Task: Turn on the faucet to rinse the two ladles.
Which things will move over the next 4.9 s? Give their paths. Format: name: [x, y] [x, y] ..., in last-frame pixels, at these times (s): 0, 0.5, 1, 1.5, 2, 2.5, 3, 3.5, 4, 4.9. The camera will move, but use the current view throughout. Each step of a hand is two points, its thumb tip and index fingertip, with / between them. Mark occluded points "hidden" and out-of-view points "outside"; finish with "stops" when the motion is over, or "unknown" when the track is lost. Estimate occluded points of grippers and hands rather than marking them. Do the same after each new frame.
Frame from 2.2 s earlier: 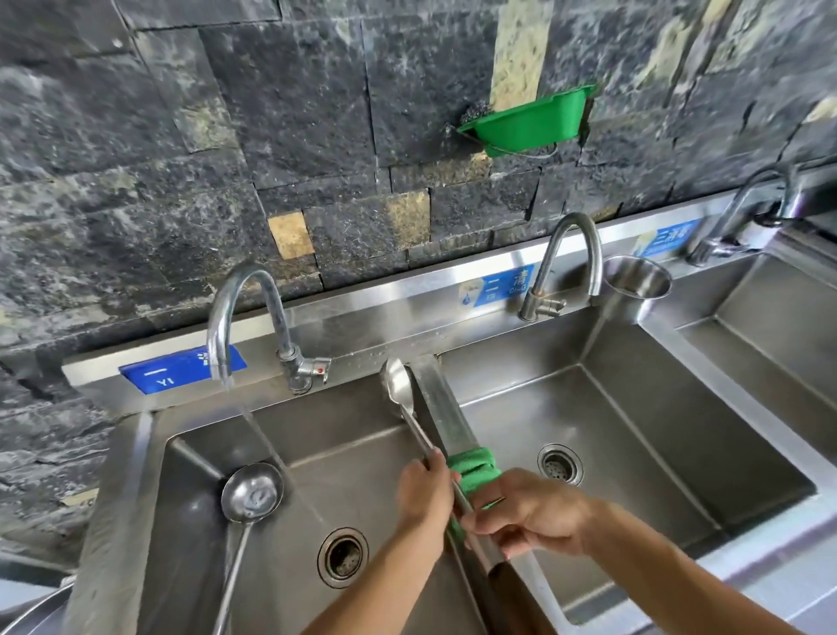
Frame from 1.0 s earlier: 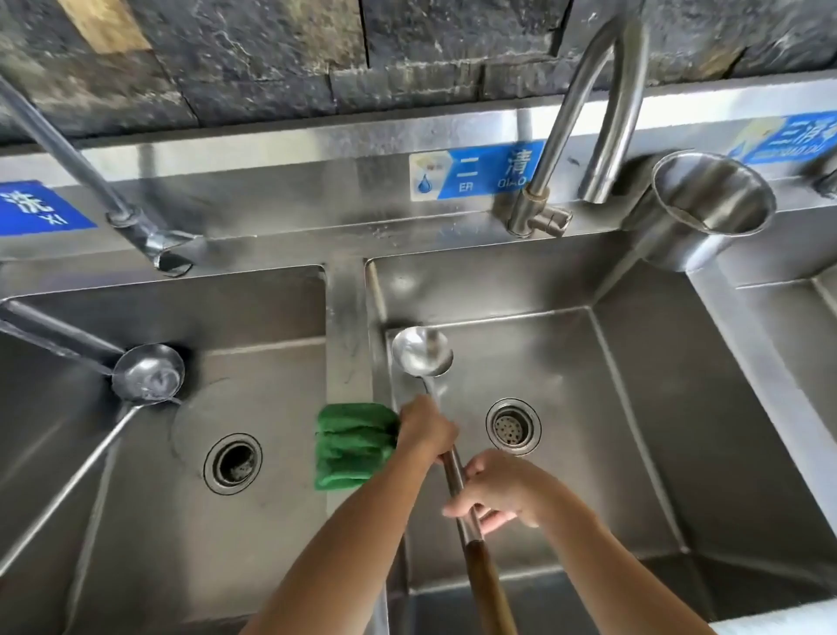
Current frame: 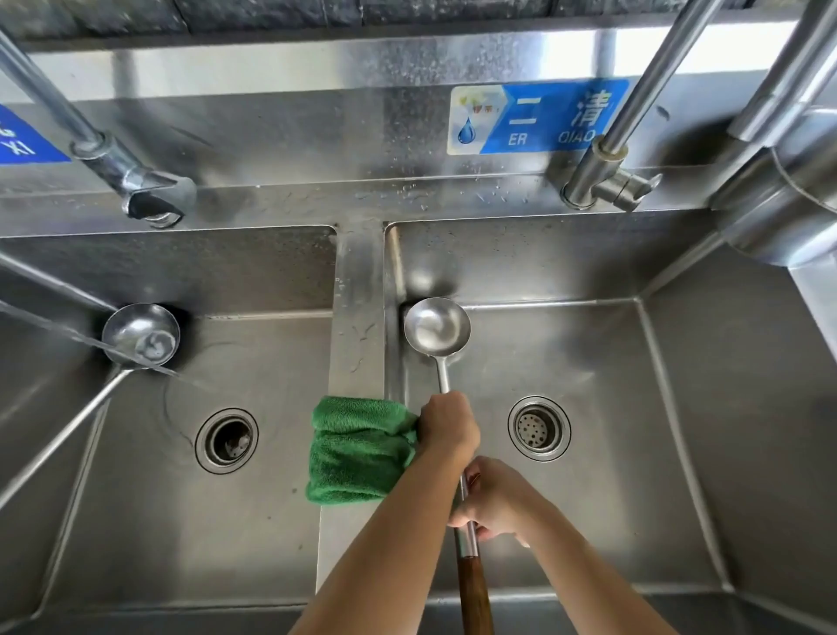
steel ladle with wooden handle: [456, 458] [452, 467] [399, 483] hidden hidden hidden hidden hidden hidden hidden
steel ladle with dark wooden handle: [46, 452] [46, 452] [46, 452] [21, 467] [75, 474] [58, 493] [40, 500] [28, 517] [23, 531] [51, 532]
left hand: [448, 417]/[452, 409] [470, 430]/[471, 419] [375, 345]/[387, 331] [10, 456]/[33, 438] [49, 471]/[48, 446] [13, 486]/[38, 477] outside outside outside outside/[5, 542]
right hand: [449, 526]/[459, 491] [450, 519]/[449, 506] [371, 373]/[375, 347] [85, 464]/[100, 467] [54, 451]/[56, 454] [49, 460]/[40, 472] [28, 485]/[20, 491] [26, 497]/[23, 502] [11, 515]/[42, 506] [29, 508]/[45, 507]

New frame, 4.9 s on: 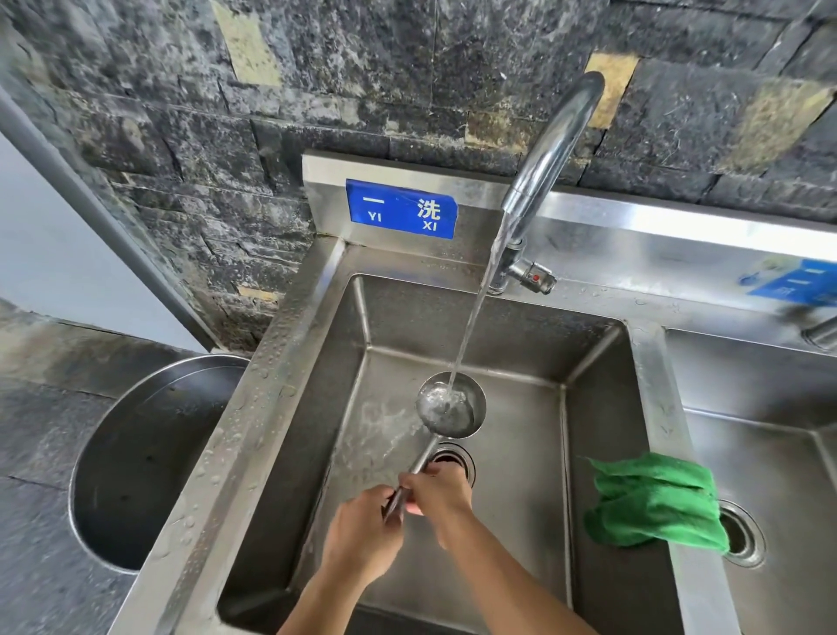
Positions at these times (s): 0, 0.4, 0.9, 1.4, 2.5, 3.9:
steel ladle with dark wooden handle: [390, 511] [367, 494] [366, 467] [387, 452] [388, 430] [468, 319]
left hand: [398, 500]/[402, 507] [372, 486]/[370, 485] [367, 465]/[363, 474] [386, 450]/[381, 459] [400, 426]/[389, 440] [466, 348]/[450, 350]
right hand: [399, 485]/[402, 488] [386, 465]/[376, 458] [387, 444]/[380, 450] [407, 430]/[407, 435] [490, 378]/[490, 382] [637, 327]/[618, 349]

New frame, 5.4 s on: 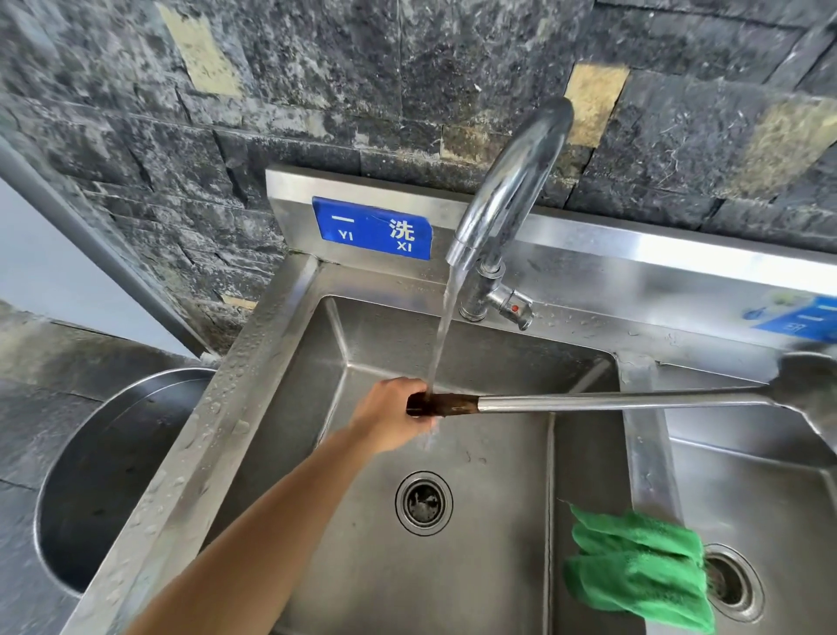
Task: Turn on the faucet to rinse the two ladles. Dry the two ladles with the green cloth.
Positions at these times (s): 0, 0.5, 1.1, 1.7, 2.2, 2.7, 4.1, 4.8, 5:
steel ladle with dark wooden handle: hidden hidden [356, 382] [259, 411] [273, 472] [356, 512] [387, 540] [476, 543] [487, 565]
green cloth: [638, 567] [638, 567] [638, 567] [638, 567] [638, 567] [638, 567] [663, 600] [743, 593] outside

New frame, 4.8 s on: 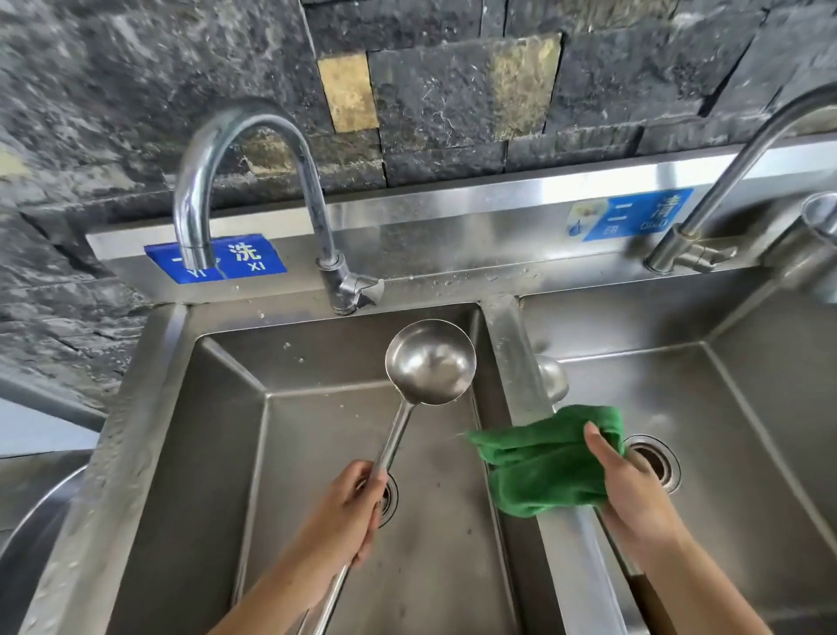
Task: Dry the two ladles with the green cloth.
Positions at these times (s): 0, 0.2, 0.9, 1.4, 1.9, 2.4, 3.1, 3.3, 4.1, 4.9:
steel ladle with dark wooden handle: [364, 511] [375, 526] [377, 543] [377, 560] [383, 546] [342, 528] [327, 502] [327, 504] [287, 505] [305, 499]
green cloth: [547, 461] [564, 384] [394, 396] [384, 391] [368, 408] [355, 448] [320, 373] [286, 371] [312, 371] [278, 386]
left hand: [382, 476]/[387, 490] [394, 475]/[404, 493] [384, 510]/[387, 537] [386, 510]/[404, 524] [388, 512]/[408, 522] [365, 512]/[367, 483] [348, 475]/[336, 486] [347, 491]/[341, 498] [310, 492]/[316, 499] [334, 445]/[326, 473]
right hand: [581, 428]/[566, 435] [608, 342]/[560, 347] [382, 421]/[395, 397] [376, 408]/[396, 367] [360, 416]/[379, 378] [432, 390]/[406, 384] [373, 395]/[373, 393] [354, 374]/[357, 364] [370, 315]/[366, 332] [398, 325]/[355, 337]

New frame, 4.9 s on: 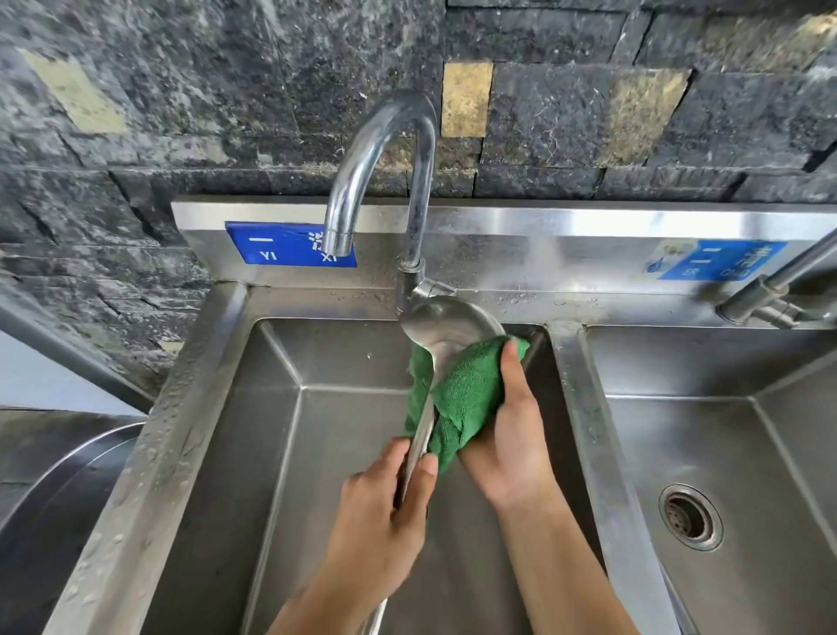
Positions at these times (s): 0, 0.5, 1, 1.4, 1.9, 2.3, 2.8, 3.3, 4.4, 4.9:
steel ladle with dark wooden handle: [399, 511] [428, 520] [473, 488] [533, 508] [616, 397] [697, 424] [687, 286] [742, 340] [625, 483] [602, 581]
green cloth: [460, 395] [461, 422] [544, 345] [557, 384] [608, 432] [698, 472] outside outside outside [766, 318]
left hand: [432, 458]/[421, 486] [468, 472]/[454, 503] [461, 506]/[461, 545] [518, 546]/[520, 589] [596, 489]/[591, 517] [666, 227]/[695, 257] [585, 109]/[633, 117] [671, 151]/[719, 154] [759, 252]/[722, 329] [670, 429]/[701, 498]
right hand: [502, 341]/[444, 345] [480, 376]/[456, 382] [561, 300]/[542, 305] [594, 313]/[563, 326] [588, 365]/[582, 383] [688, 399]/[640, 393] outside outside outside [710, 345]/[702, 362]

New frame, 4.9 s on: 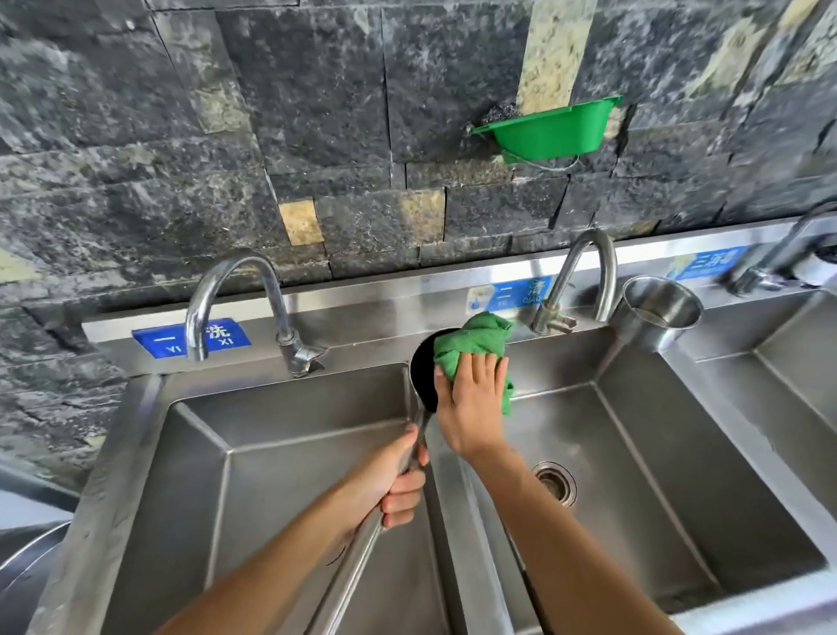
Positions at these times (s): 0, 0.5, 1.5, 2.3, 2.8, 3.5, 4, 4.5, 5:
steel ladle with wooden handle: [517, 556] [517, 556] [517, 556] [517, 556] [517, 556] [499, 499] [512, 499] [517, 463] [348, 447]
steel ladle with dark wooden handle: [373, 524] [387, 505] [581, 501] [570, 502] stops
green cloth: [476, 347] [480, 368] [652, 512] [617, 512] [613, 507] [649, 493] [658, 472] [595, 418] [481, 359]
left hand: [413, 426]/[424, 462] [434, 395]/[436, 433] [550, 410]/[574, 426] [575, 468]/[576, 459] [572, 471]/[572, 459] [492, 472]/[477, 479] [498, 466]/[508, 473] [499, 421]/[511, 431] [354, 400]/[354, 424]
right hand: [443, 370]/[455, 379] [444, 365]/[445, 373] [612, 484]/[602, 494] [588, 495]/[585, 502] [584, 495]/[584, 503] [644, 462]/[625, 468] [694, 453]/[656, 448] [630, 398]/[590, 388] [491, 332]/[470, 332]

